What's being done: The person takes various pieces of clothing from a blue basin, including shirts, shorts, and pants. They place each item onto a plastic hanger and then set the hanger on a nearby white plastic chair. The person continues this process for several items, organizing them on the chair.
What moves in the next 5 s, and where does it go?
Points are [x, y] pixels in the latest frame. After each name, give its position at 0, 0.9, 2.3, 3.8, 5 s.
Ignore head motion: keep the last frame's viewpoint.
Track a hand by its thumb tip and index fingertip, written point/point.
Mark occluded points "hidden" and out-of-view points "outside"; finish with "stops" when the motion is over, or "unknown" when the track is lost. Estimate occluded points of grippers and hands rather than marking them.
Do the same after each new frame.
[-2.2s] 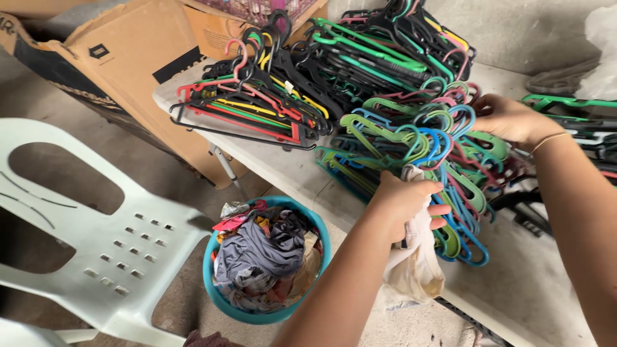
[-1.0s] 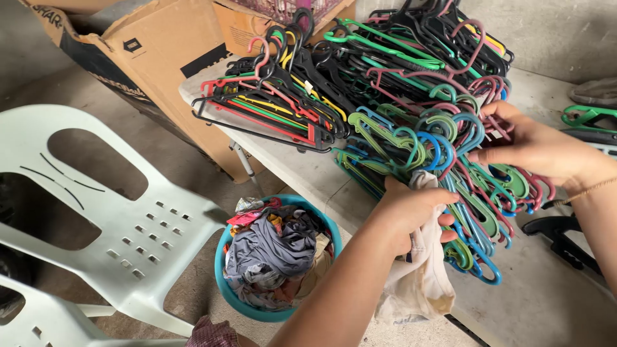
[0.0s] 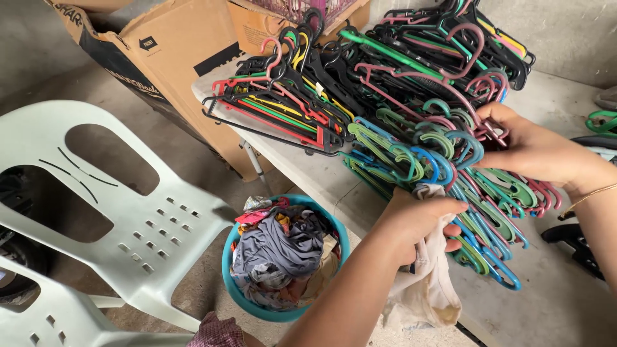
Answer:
bunch of colorful plastic hangers: [445, 166] [479, 179] outside outside outside
white T-shirt with a blue stripe: [427, 270] [437, 292] outside outside outside
left hand: [465, 204]/[450, 187] [503, 231]/[471, 215] outside outside outside
right hand: [470, 164]/[461, 127] [530, 168]/[543, 131] [3, 339]/outside outside outside/[39, 333]

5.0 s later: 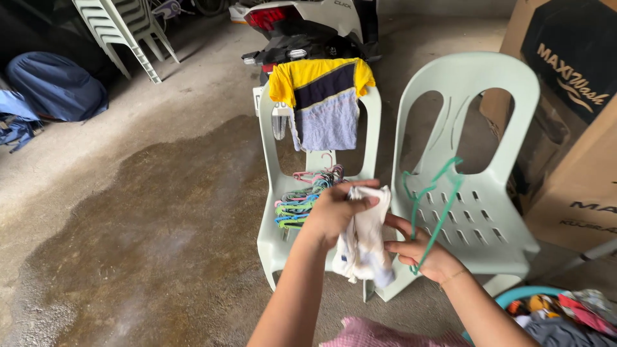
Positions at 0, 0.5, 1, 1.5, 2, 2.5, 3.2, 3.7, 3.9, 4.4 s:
white T-shirt with a blue stripe: [363, 236] [423, 267] [467, 256] [477, 268] [457, 282] [466, 275] [463, 278] [469, 289] [484, 298] [479, 277]
teal plastic hanger: [431, 212] [477, 233] [566, 218] [489, 257] [491, 223] [499, 237] [491, 244] [511, 255] [520, 258] [489, 229]
left hand: [376, 203]/[378, 186] [395, 207]/[384, 190] [407, 189]/[395, 189] [433, 215]/[415, 196] [409, 218]/[409, 214] [402, 233]/[414, 209] [406, 215]/[420, 216] [466, 245]/[465, 236] [471, 250]/[471, 239] [441, 229]/[442, 220]
right hand: [390, 247]/[383, 223] [477, 265]/[474, 260] [540, 227]/[553, 244] [526, 248]/[526, 240] [545, 250]/[541, 239] [546, 263]/[540, 250] [547, 261]/[539, 241] [558, 260]/[547, 285] [535, 290]/[568, 311] [560, 282]/[539, 244]

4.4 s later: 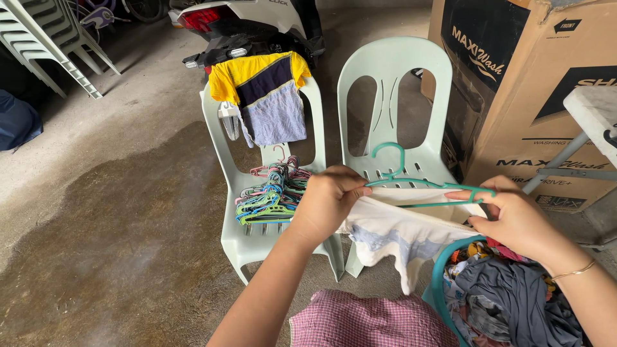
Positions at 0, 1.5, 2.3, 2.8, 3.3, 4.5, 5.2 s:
white T-shirt with a blue stripe: [405, 229] [406, 186] [322, 157] [278, 89] [275, 88] [261, 93] [261, 93]
teal plastic hanger: [410, 188] [443, 132] [323, 103] [274, 42] [265, 44] [261, 58] [261, 58]
left hand: [365, 191]/[365, 183] [311, 195]/[312, 193] [266, 121]/[260, 121] [226, 75]/[234, 65] [232, 71]/[234, 48] [296, 132]/[276, 106] [413, 214]/[397, 181]
right hand: [471, 225]/[454, 197] [497, 158]/[486, 147] [396, 117]/[393, 110] [331, 63]/[327, 57] [317, 54]/[312, 38] [333, 158]/[327, 113] [479, 258]/[469, 217]

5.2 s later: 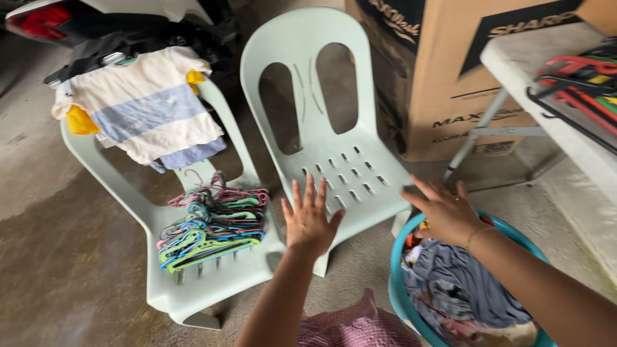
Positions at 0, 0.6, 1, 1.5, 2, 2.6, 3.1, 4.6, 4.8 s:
gray garment: [463, 284] [479, 279] [505, 262] [451, 296] [479, 311] [418, 316] stops
mustard yellow shorts: hidden hidden hidden [466, 248] [466, 248] [474, 233] [485, 257] [302, 226] [287, 243]
red floral garment: hidden [471, 258] [444, 250] [455, 261] [468, 274] [468, 274] [453, 268] [411, 298] [411, 298]
left hand: [344, 211]/[321, 177] [398, 265]/[385, 236] [430, 285]/[426, 244] [408, 288]/[411, 287] [405, 276]/[394, 265] [392, 260]/[389, 247] [411, 263]/[408, 251] [280, 220]/[289, 210] [260, 231]/[262, 192]
right hand: [421, 237]/[405, 196] [508, 256]/[499, 264] [528, 202]/[508, 211] [445, 281]/[430, 250] [514, 286]/[509, 284] [494, 216]/[491, 217] [480, 248]/[489, 234] [353, 174]/[354, 170] [352, 192]/[340, 189]

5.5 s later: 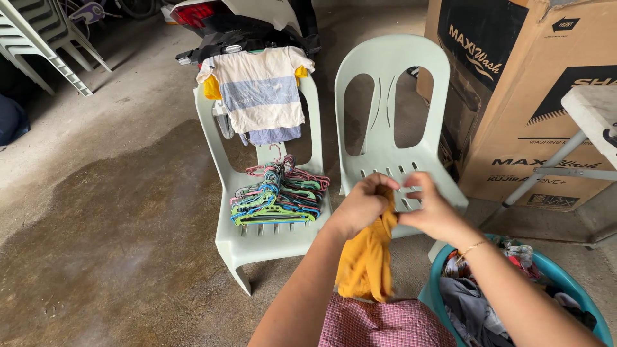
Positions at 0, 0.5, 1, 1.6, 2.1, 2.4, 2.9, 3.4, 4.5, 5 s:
mustard yellow shorts: [368, 251] [390, 224] [392, 241] [364, 213] [393, 218] [381, 215] [397, 208] [397, 210] [405, 227] [437, 215]
left hand: [386, 205]/[397, 187] [370, 191]/[375, 198] [369, 195]/[378, 199] [379, 208]/[375, 190] [354, 195]/[363, 196] [377, 215]/[362, 192] [345, 198]/[351, 199] [349, 212]/[345, 195] [366, 222]/[352, 259] [407, 215]/[410, 222]
right hand: [397, 216]/[406, 183] [387, 219]/[392, 205] [408, 215]/[399, 194] [408, 174]/[401, 178] [407, 196]/[412, 171] [424, 180]/[417, 178] [438, 168]/[426, 169] [442, 184]/[431, 180] [450, 181]/[420, 171] [436, 175]/[413, 175]

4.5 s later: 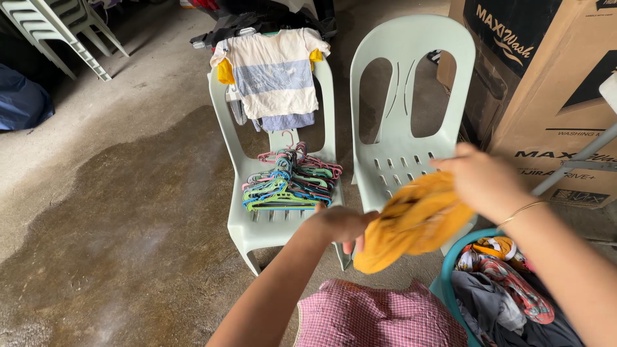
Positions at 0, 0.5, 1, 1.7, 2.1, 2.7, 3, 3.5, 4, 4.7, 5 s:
mustard yellow shorts: [416, 220] [452, 208] [418, 195] [382, 193] [393, 196] [387, 195] [382, 213] [350, 210] [320, 246] [317, 242] [340, 219]
lime green plastic hanger: [283, 198] [283, 198] [283, 198] [283, 198] [283, 198] [283, 198] [283, 198] [283, 198] [277, 199] [282, 190] [357, 124]
left hand: [375, 213]/[359, 249] [419, 208]/[422, 215] [393, 196]/[404, 195] [358, 161]/[338, 152] [344, 199]/[335, 171] [322, 169]/[313, 154] [319, 169]/[335, 167] [298, 195]/[299, 193] [286, 238]/[289, 233] [286, 237]/[294, 230] [304, 210]/[314, 202]
right hand: [467, 174]/[435, 162] [453, 167]/[428, 165] [474, 179]/[474, 171] [444, 198]/[432, 184] [449, 208]/[444, 200] [473, 227]/[448, 220] [460, 186]/[437, 180] [397, 188]/[387, 190] [325, 217]/[327, 215] [333, 210]/[333, 203] [375, 185]/[373, 182]

